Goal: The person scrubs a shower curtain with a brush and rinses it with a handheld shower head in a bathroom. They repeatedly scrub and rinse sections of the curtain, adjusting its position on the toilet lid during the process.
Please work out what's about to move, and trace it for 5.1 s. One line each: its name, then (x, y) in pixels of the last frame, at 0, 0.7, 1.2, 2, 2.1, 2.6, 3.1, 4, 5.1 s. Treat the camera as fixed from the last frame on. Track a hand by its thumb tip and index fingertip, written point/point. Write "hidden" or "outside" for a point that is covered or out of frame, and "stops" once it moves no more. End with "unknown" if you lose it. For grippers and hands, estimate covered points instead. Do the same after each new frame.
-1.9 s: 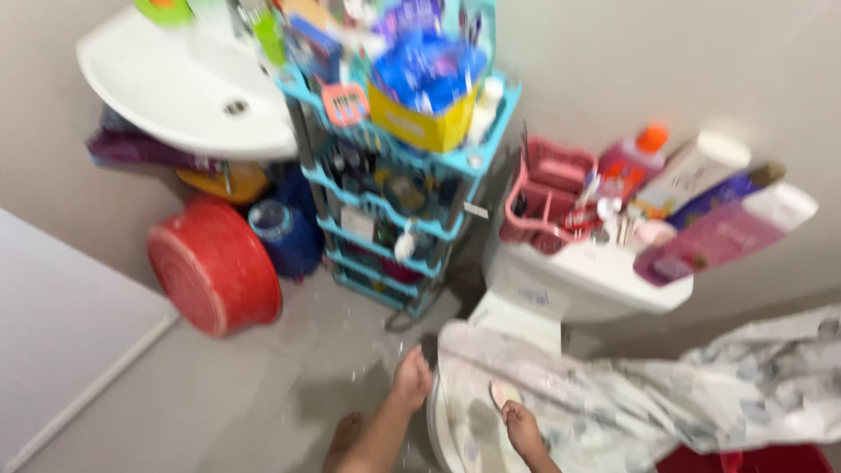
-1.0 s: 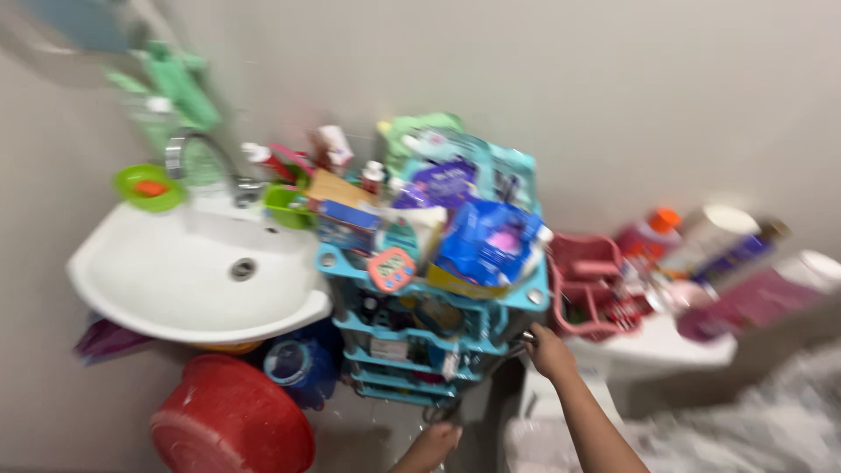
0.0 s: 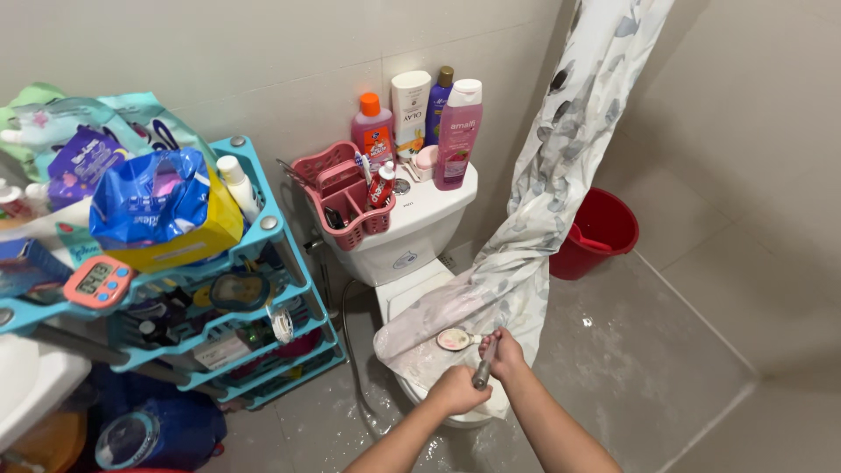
cream oval scrub brush: (459, 339) (459, 339) (459, 339) (459, 339) (459, 339) (459, 339) (459, 339) (465, 331) (434, 372)
metal handheld sprayer with hose: (485, 365) (500, 371) (505, 358) (488, 423) (491, 423) (497, 421) (493, 425) (443, 370) (414, 377)
left hand: (489, 391)/(474, 392) (510, 395)/(500, 398) (513, 376)/(493, 328) (478, 339)/(470, 351) (483, 345)/(471, 357) (464, 341)/(471, 348) (475, 407)/(485, 408) (447, 375)/(446, 386) (414, 383)/(419, 395)
right hand: (500, 322)/(497, 333) (500, 324)/(501, 333) (495, 354)/(495, 352) (475, 409)/(475, 433) (474, 410)/(475, 435) (490, 412)/(491, 435) (492, 395)/(487, 416) (484, 340)/(485, 336) (445, 372)/(448, 380)

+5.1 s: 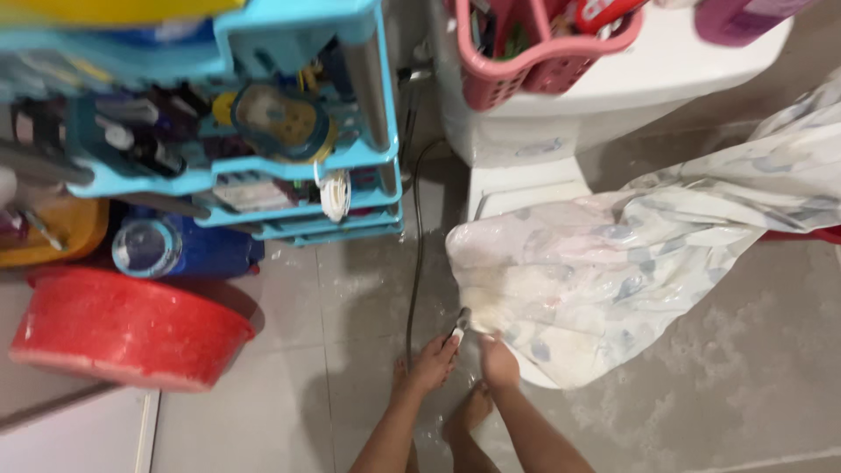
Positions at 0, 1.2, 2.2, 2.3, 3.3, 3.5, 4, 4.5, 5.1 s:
cream oval scrub brush: (484, 322) (588, 365) (618, 352) (566, 318) (477, 290) (537, 269) (530, 277) (561, 315) (601, 320)
metal handheld sprayer with hose: (460, 327) (482, 315) (537, 336) (550, 338) (471, 301) (460, 301) (472, 313) (509, 325) (524, 330)
left hand: (457, 336)/(457, 352) (475, 328)/(473, 344) (534, 348)/(528, 358) (541, 350)/(537, 359) (469, 311)/(468, 330) (459, 313)/(459, 332) (470, 324)/(467, 342) (507, 336)/(500, 353) (517, 341)/(510, 356)
right hand: (499, 330)/(496, 337) (562, 368)/(559, 369) (580, 348)/(580, 358) (548, 339)/(558, 343) (497, 311)/(507, 301) (538, 293)/(549, 284) (526, 292)/(546, 290) (557, 330)/(577, 332) (567, 335)/(582, 337)

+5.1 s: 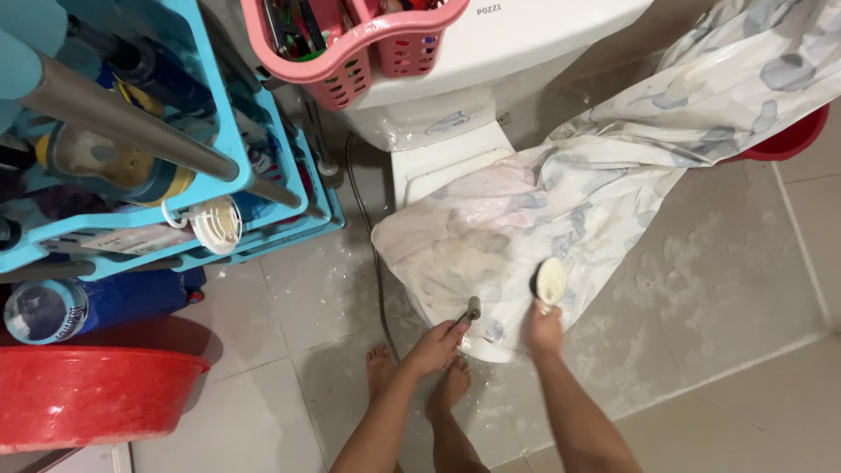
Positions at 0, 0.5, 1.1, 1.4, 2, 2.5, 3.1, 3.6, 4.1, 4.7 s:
white leaf-patterned shower curtain: (611, 164) (611, 164) (611, 164) (611, 164) (611, 164) (611, 164) (611, 164) (611, 164) (629, 165) (673, 158)
cream oval scrub brush: (549, 284) (544, 308) (470, 258) (490, 255) (538, 267) (540, 313) (466, 321) (502, 317) (608, 350) (642, 384)
metal handheld sprayer with hose: (469, 313) (435, 314) (411, 304) (414, 300) (426, 300) (467, 321) (476, 324) (404, 312) (416, 300) (455, 297)
left hand: (464, 325)/(460, 341) (430, 330)/(431, 345) (407, 316)/(410, 333) (410, 314)/(411, 332) (423, 318)/(421, 337) (464, 334)/(458, 350) (469, 336)/(466, 345) (420, 336)/(411, 333) (432, 321)/(421, 315) (468, 316)/(451, 310)
right hand: (519, 305)/(534, 303) (508, 319)/(522, 321) (457, 283)/(476, 280) (478, 276)/(502, 278) (514, 282)/(524, 286) (501, 317)/(509, 322) (453, 344)/(455, 341) (496, 351)/(511, 341) (584, 375)/(589, 377) (620, 398)/(635, 406)

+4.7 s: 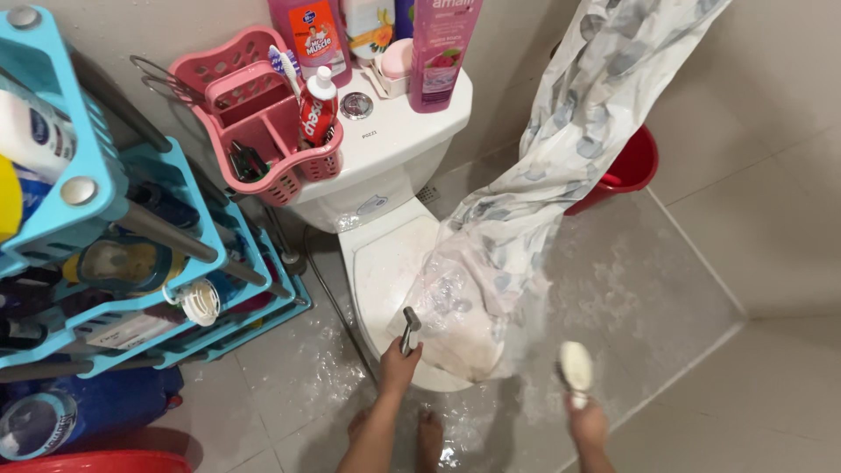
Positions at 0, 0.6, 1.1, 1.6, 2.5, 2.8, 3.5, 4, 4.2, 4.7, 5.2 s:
white leaf-patterned shower curtain: (539, 191) (516, 201) (491, 215) (469, 191) stops
cream oval scrub brush: (576, 371) (459, 345) (397, 377) (424, 262) (468, 231) (416, 296) (467, 229) (472, 229) (412, 291) (423, 302) (444, 317)
metal handheld sprayer with hose: (409, 330) (412, 310) (300, 371) (392, 322) (427, 296) (425, 290) (435, 289) (428, 295) (422, 298) (416, 325) (399, 357)
left hand: (421, 343)/(408, 342) (421, 323)/(413, 322) (321, 378)/(311, 377) (396, 331)/(393, 331) (430, 305)/(430, 311) (425, 301)/(428, 307) (435, 299)/(435, 314) (426, 306)/(428, 316) (420, 309)/(424, 318) (412, 340)/(414, 348) (401, 372)/(395, 371)
right hand: (560, 386)/(577, 392) (463, 371)/(474, 360) (419, 392)/(423, 380) (440, 284)/(449, 282) (467, 248)/(479, 249) (442, 298)/(449, 288) (466, 251)/(479, 253) (472, 258)/(478, 259) (439, 316)/(445, 316) (438, 326)/(444, 324) (451, 340)/(462, 330)

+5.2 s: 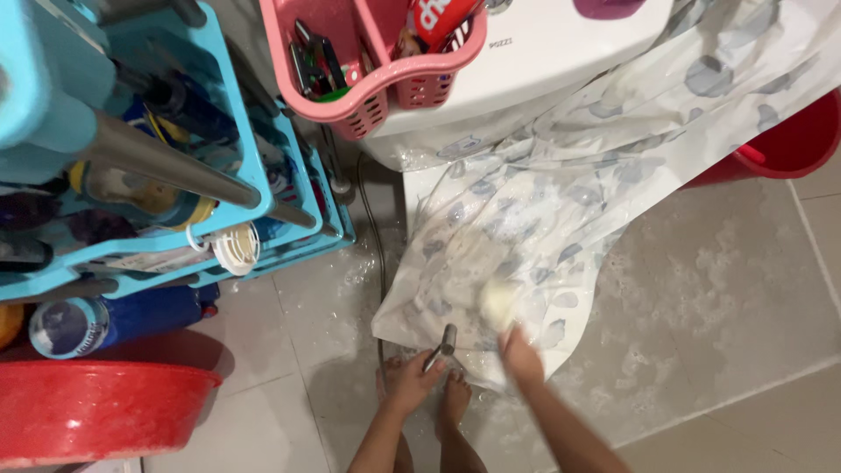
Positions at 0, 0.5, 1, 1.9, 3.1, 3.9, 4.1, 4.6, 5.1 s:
cream oval scrub brush: (498, 305) (523, 299) (563, 288) (564, 325) (678, 437) (536, 13) outside (466, 30) (466, 30)
metal handheld sprayer with hose: (444, 344) (450, 351) (452, 357) (452, 350) (415, 366) (287, 136) (280, 132) (283, 168) (275, 178)
left hand: (444, 364)/(436, 357) (448, 369)/(446, 363) (446, 379)/(439, 373) (451, 364)/(449, 359) (445, 416)/(436, 367) (291, 156)/(272, 132) (289, 145)/(274, 126) (299, 180)/(283, 174) (301, 208)/(258, 167)
right hand: (503, 333)/(516, 323) (514, 327)/(531, 323) (539, 316)/(546, 324) (542, 352)/(548, 361) (677, 431)/(652, 456) (498, 107)/(517, 68) (445, 43)/outside (407, 111)/(391, 69) (270, 189)/(275, 164)

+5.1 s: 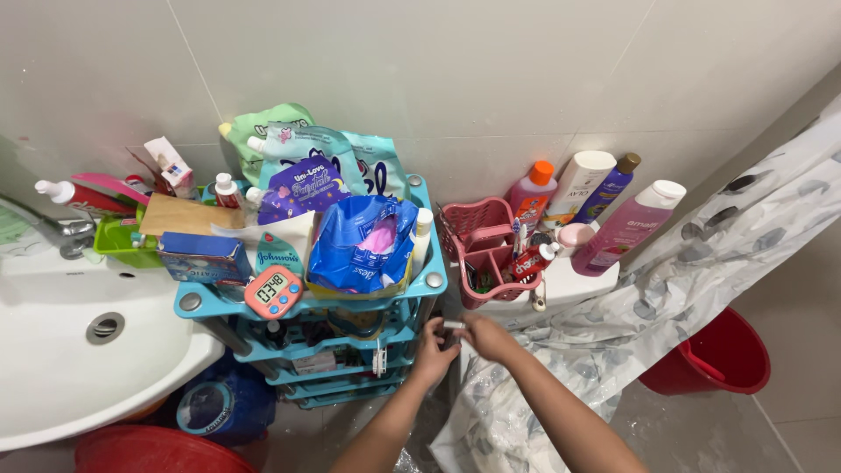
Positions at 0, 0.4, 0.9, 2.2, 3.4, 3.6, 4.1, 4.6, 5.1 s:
white leaf-patterned shower curtain: (631, 322) (631, 322) (613, 344) (616, 360) (672, 418) (646, 435) outside outside (641, 437)
metal handheld sprayer with hose: (452, 327) (452, 311) (451, 291) stops
left hand: (460, 345)/(440, 319) (460, 392)/(453, 379) (471, 417)/(467, 410) (584, 436)/(582, 431) (685, 384)/(676, 358) (569, 433)/(525, 416) (606, 454)/(588, 439) (686, 433)/(663, 416) (619, 446)/(621, 433)
right hand: (455, 333)/(457, 321) (441, 301)/(438, 295) (540, 466)/(538, 460) outside outside outside outside outside outside

